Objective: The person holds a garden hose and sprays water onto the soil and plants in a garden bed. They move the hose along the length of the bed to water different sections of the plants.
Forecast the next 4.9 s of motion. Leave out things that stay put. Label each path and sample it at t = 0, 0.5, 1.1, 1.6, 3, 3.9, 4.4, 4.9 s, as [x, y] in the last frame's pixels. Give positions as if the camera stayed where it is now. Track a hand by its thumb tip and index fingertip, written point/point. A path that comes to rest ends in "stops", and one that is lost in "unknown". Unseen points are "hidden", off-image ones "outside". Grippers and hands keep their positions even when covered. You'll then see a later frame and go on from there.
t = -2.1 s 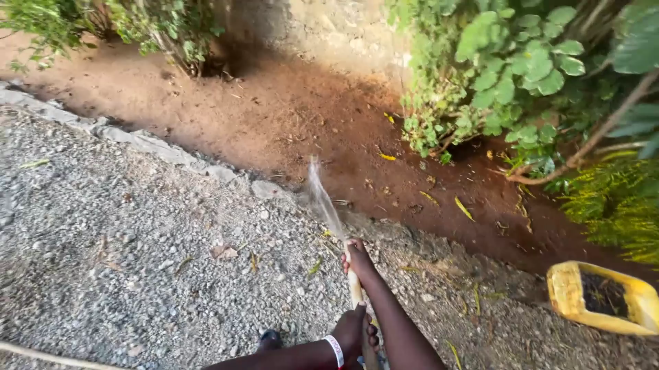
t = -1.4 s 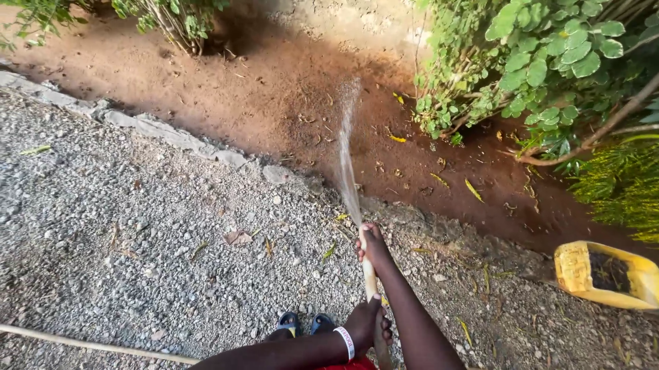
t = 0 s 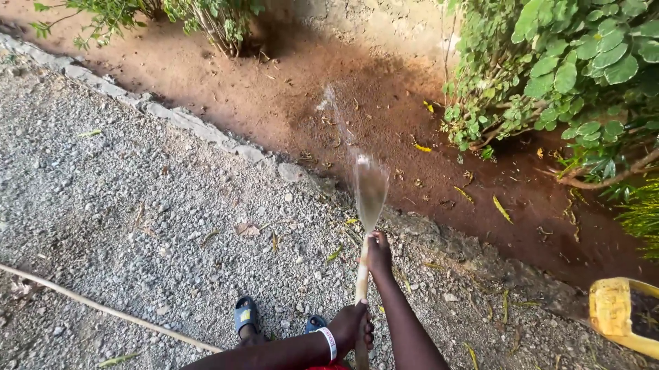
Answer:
beige garden hose: [361, 285] [351, 282] [339, 277] [329, 275] [321, 263] [335, 279] [352, 286] [376, 300]
left hand: [365, 299]/[369, 319] [358, 297]/[361, 316] [347, 291]/[351, 313] [338, 289]/[345, 308] [331, 279]/[336, 300] [340, 291]/[345, 311] [359, 304]/[359, 325] [378, 318]/[375, 340]
right hand: [371, 237]/[367, 236] [354, 233]/[351, 234] [333, 228]/[328, 230] [319, 227]/[314, 227] [313, 211]/[310, 213] [334, 235]/[332, 233] [357, 233]/[353, 231] [393, 248]/[391, 246]

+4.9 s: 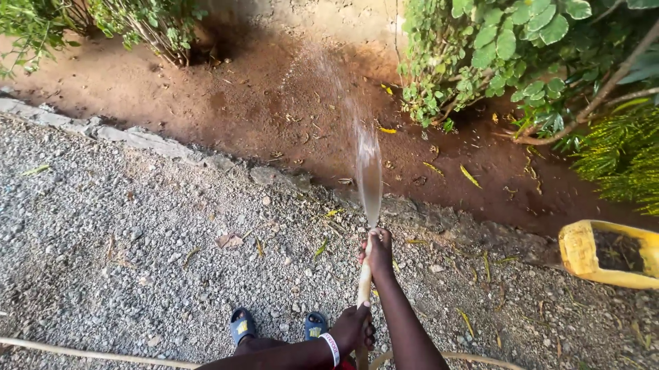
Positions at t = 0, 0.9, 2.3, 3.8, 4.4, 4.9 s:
beige garden hose: [364, 285] [396, 295] [400, 294] [397, 289] stops
left hand: [369, 301]/[369, 322] [395, 314]/[390, 335] [399, 313]/[394, 334] [396, 308]/[390, 328] stops
right hand: [373, 232]/[370, 230] [427, 244]/[425, 242] [432, 242]/[430, 242] [429, 237]/[428, 237] stops

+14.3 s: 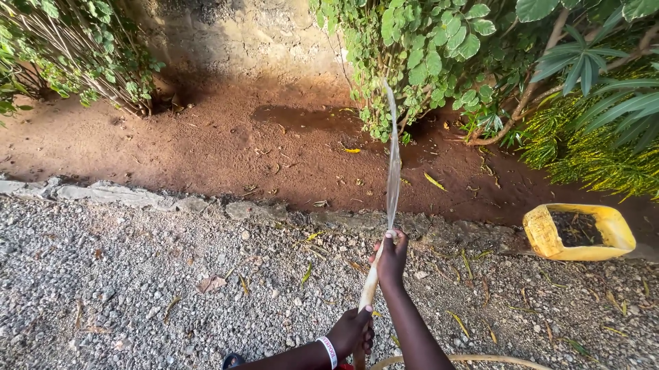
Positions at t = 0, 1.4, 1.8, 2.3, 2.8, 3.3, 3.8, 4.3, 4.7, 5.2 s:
right hand: [389, 233]/[387, 232] [384, 237]/[383, 235] [383, 244]/[383, 242] [385, 246]/[384, 245] [386, 246]/[386, 244] stops

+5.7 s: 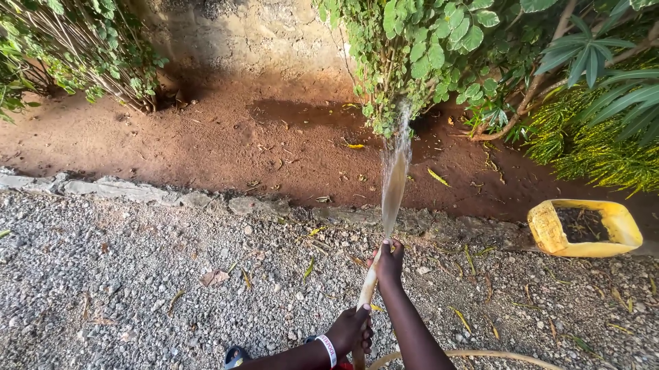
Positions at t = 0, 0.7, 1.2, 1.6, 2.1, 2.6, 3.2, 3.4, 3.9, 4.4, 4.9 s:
left hand: [369, 304]/[369, 325] [369, 304]/[370, 325] [367, 303]/[368, 324] [367, 302]/[367, 324] [367, 302]/[367, 324] [368, 306]/[368, 325] [367, 308]/[367, 329] [368, 307]/[368, 330] [368, 307]/[369, 329] [365, 305]/[366, 327] [369, 291]/[368, 310]
right hand: [387, 240]/[386, 240] [386, 239]/[386, 237] [383, 234]/[381, 231] [382, 231]/[380, 230] [380, 232]/[379, 230] [383, 235]/[382, 233] [381, 239]/[380, 236] [381, 238]/[379, 236] [382, 239]/[380, 237] [379, 235]/[378, 235] [383, 218]/[380, 218]

